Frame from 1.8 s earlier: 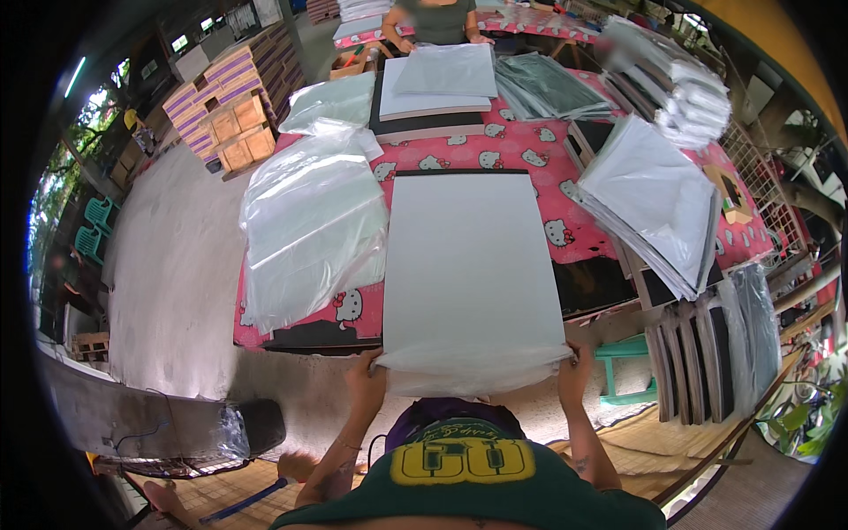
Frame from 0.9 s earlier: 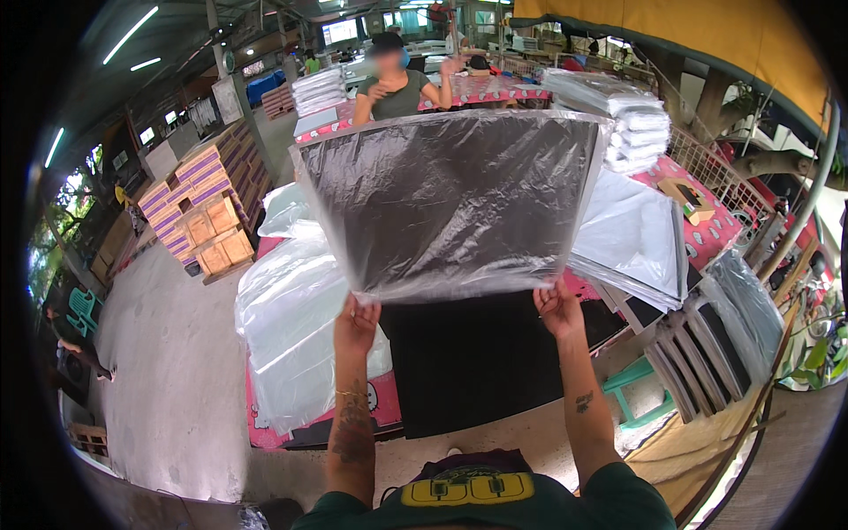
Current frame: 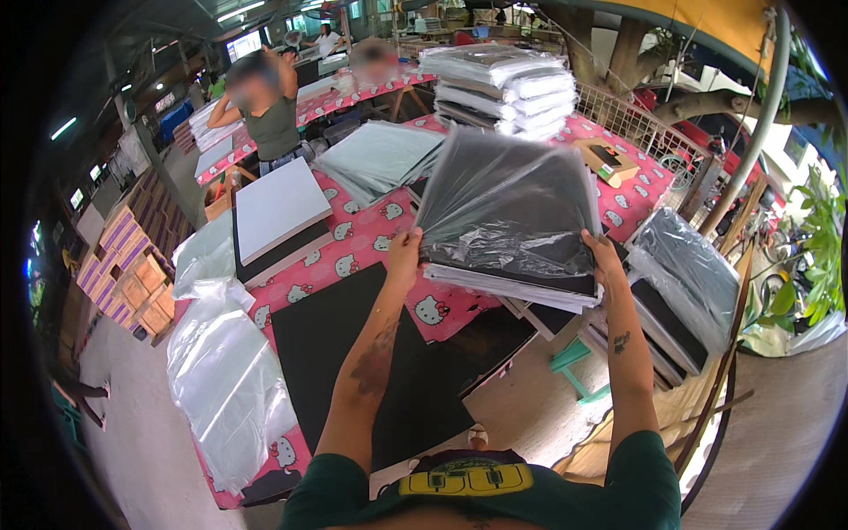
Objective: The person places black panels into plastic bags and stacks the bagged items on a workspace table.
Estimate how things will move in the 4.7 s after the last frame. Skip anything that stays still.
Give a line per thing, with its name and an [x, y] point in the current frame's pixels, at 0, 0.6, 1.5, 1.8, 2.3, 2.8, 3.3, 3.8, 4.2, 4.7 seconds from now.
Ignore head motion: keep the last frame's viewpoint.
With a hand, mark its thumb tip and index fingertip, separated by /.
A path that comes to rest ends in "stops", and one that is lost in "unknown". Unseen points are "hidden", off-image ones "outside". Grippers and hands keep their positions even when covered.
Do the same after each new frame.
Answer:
black and white panel: [509, 208] [509, 223] [504, 230] stops
clear plastic bag: [509, 205] [507, 221] stops
clear plastic bag: hidden hidden [238, 421] [268, 422] [309, 404] [302, 435] [369, 412] [350, 422] [354, 455] [342, 401]
left hand: [420, 231]/[424, 243] [384, 302]/[387, 308] [270, 430]/[268, 427] [179, 413]/[185, 416] [243, 403]/[242, 395] [254, 427]/[257, 425] [173, 407]/[171, 400] [282, 407]/[286, 410] [291, 459]/[287, 457] [289, 434]/[265, 411]
right hand: [583, 233]/[582, 234] [554, 299]/[565, 273] [287, 427]/[285, 425] [324, 420]/[322, 422] [371, 397]/[367, 390] [353, 414]/[339, 412] [461, 391]/[458, 385] [416, 417]/[396, 399] [421, 463]/[395, 443] [454, 385]/[460, 368]

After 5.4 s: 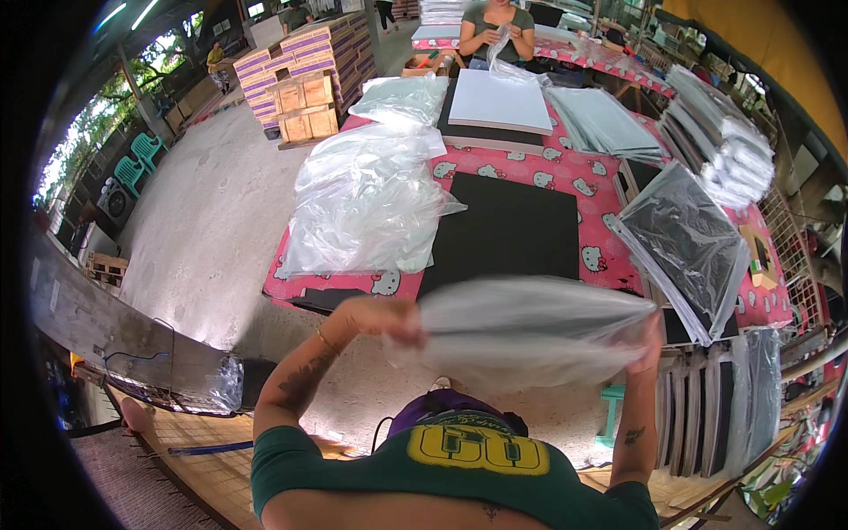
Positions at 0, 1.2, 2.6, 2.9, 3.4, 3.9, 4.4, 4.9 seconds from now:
black and white panel: [506, 252] [510, 286] [689, 210] [694, 250] [685, 246] stops
clear plastic bag: [527, 331] [498, 349] [689, 211] [694, 251] [685, 248] stops
clear plastic bag: hidden hidden hidden hidden hidden [382, 214] [459, 243] [498, 274]
left hand: [415, 305]/[425, 313] [357, 273]/[374, 264] [615, 188]/[614, 194] [633, 211]/[634, 213] [536, 221]/[538, 219] [399, 204]/[390, 208] [415, 198]/[418, 206] [448, 233]/[446, 228]
right hand: [635, 325]/[611, 320] [639, 363]/[632, 332] [717, 288]/[716, 286] [712, 323]/[725, 316] [691, 313]/[702, 304] [446, 260]/[445, 255] [558, 232]/[547, 228] [500, 265]/[502, 264]

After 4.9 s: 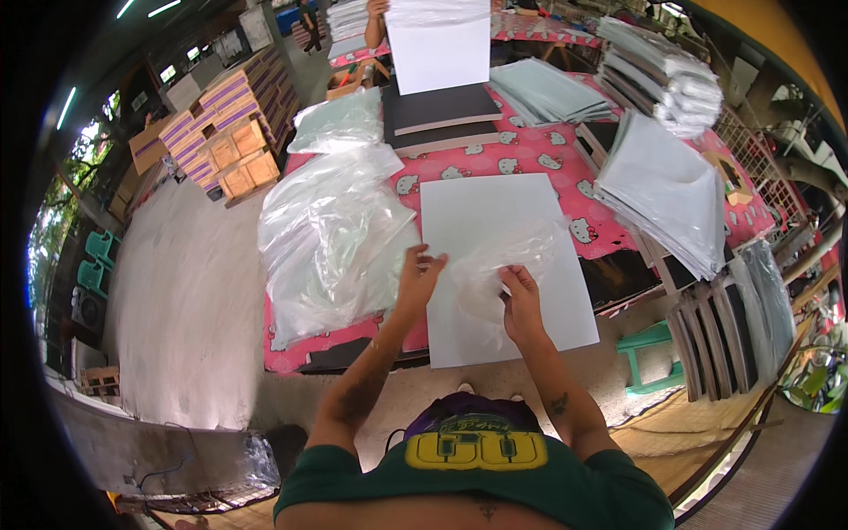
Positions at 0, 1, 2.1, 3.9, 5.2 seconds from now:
black and white panel: [501, 265] [501, 265] [501, 265] [501, 218] [679, 175]
clear plastic bag: [504, 281] [524, 304] [538, 333] [527, 134] [688, 170]
left hand: [439, 255]/[432, 250] [465, 259]/[465, 260] [426, 318]/[443, 313] [334, 186]/[330, 156] [608, 176]/[606, 172]
right hand: [503, 272]/[504, 270] [578, 282]/[563, 270] [627, 325]/[607, 321] [689, 181]/[677, 158] [715, 235]/[718, 232]

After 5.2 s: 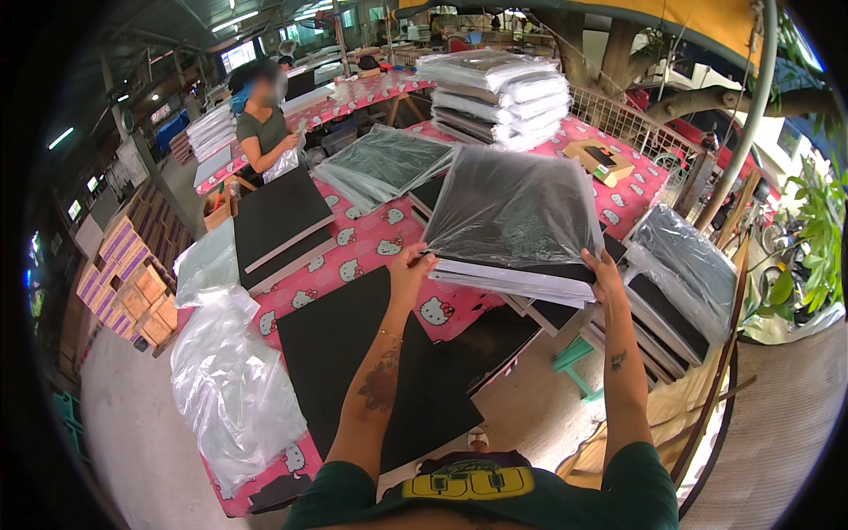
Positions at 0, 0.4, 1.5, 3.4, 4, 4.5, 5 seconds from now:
black and white panel: [514, 212] [501, 225] [497, 245] stops
clear plastic bag: [514, 208] [499, 222] [497, 242] stops
clear plastic bag: hidden hidden [287, 427] [292, 415] [355, 416] [406, 379] [317, 406]
left hand: [428, 256]/[427, 251] [428, 273]/[422, 265] [235, 402]/[234, 400] [122, 407]/[121, 402] [299, 418]/[306, 421] [268, 418]/[251, 405] [194, 419]/[198, 426]
right hand: [582, 253]/[589, 243] [581, 284]/[593, 273] [315, 391]/[310, 392] [571, 331]/[546, 326] [404, 399]/[392, 392] [427, 376]/[418, 362] [505, 329]/[489, 333]

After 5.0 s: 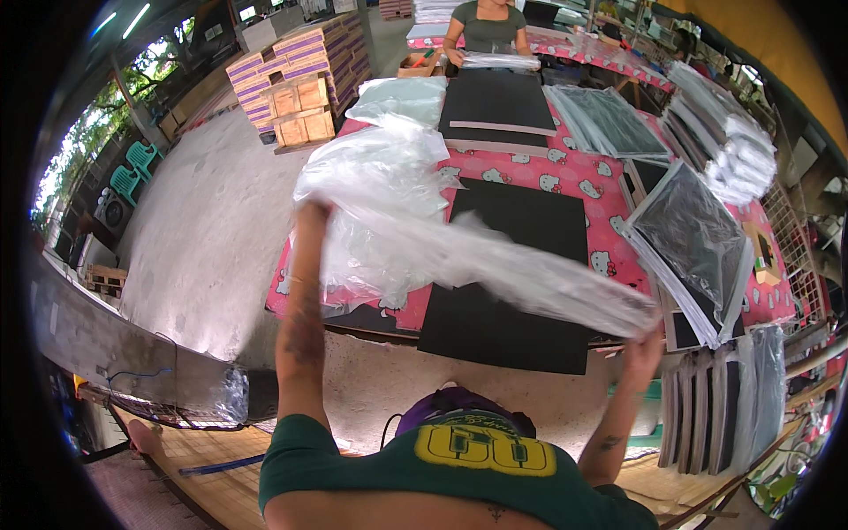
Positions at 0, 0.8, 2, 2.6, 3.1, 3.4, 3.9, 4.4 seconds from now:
black and white panel: [510, 276] [510, 276] [510, 276] [535, 280] [547, 299] [538, 169] [540, 170] [708, 222]
clear plastic bag: [484, 262] [585, 250] [539, 340] [504, 371] [537, 348] [553, 124] [541, 161] [710, 220]
left hand: [324, 202]/[322, 211] [524, 224]/[536, 237] [402, 297]/[408, 296] [413, 351]/[412, 329] [353, 269]/[362, 252] [395, 140]/[401, 125] [431, 244]/[433, 247] [631, 211]/[629, 219]
right hand: [662, 311]/[650, 305] [649, 243]/[634, 221] [611, 339]/[589, 342] [576, 389]/[585, 365] [691, 365]/[683, 328] [694, 210]/[685, 197] [594, 289]/[592, 287] [727, 309]/[725, 311]

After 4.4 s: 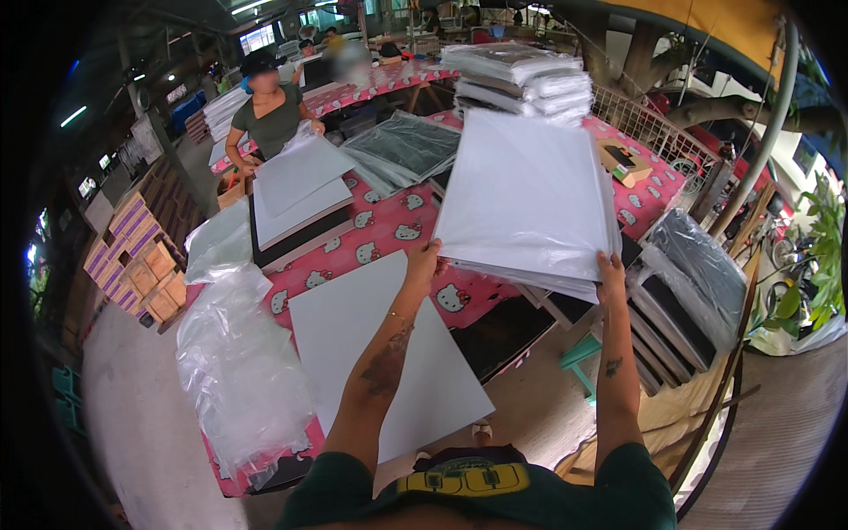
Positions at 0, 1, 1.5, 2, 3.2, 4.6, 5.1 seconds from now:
black and white panel: [523, 196] [511, 241] stops
clear plastic bag: [523, 193] [510, 238] stops
black and white panel: [398, 355] [398, 355] [398, 355] [398, 355] [398, 355] [384, 379] [328, 277]
clear plastic bag: hidden [260, 392] [299, 383] [342, 380] [350, 458] [412, 464] [271, 230]
left hand: [439, 240]/[443, 248] [257, 355]/[257, 350] [260, 345]/[252, 344] [273, 370]/[272, 363] [245, 440]/[270, 436] [338, 484]/[330, 470] [179, 302]/[184, 283]
right hand: [602, 250]/[603, 250] [287, 407]/[285, 377] [350, 339]/[351, 340] [411, 346]/[393, 342] [493, 434]/[476, 425] [508, 420]/[501, 401] [439, 226]/[431, 206]

